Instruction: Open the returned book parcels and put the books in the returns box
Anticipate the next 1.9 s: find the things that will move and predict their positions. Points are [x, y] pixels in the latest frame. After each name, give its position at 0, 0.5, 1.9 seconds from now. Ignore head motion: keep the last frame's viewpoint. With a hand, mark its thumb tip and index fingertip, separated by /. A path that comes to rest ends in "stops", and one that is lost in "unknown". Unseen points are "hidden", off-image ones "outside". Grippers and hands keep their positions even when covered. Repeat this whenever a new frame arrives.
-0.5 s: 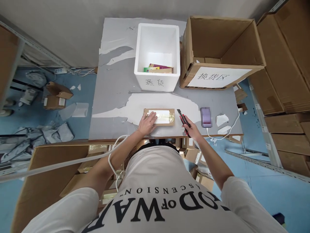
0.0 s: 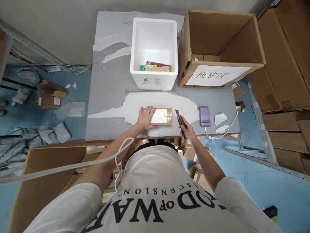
red and black utility knife: [181, 122] [179, 123] [179, 113]
left hand: [157, 126]/[156, 108] [157, 126]/[156, 108] [144, 118]/[144, 116]
right hand: [181, 125]/[183, 116] [179, 127]/[179, 118] [178, 112]/[178, 113]

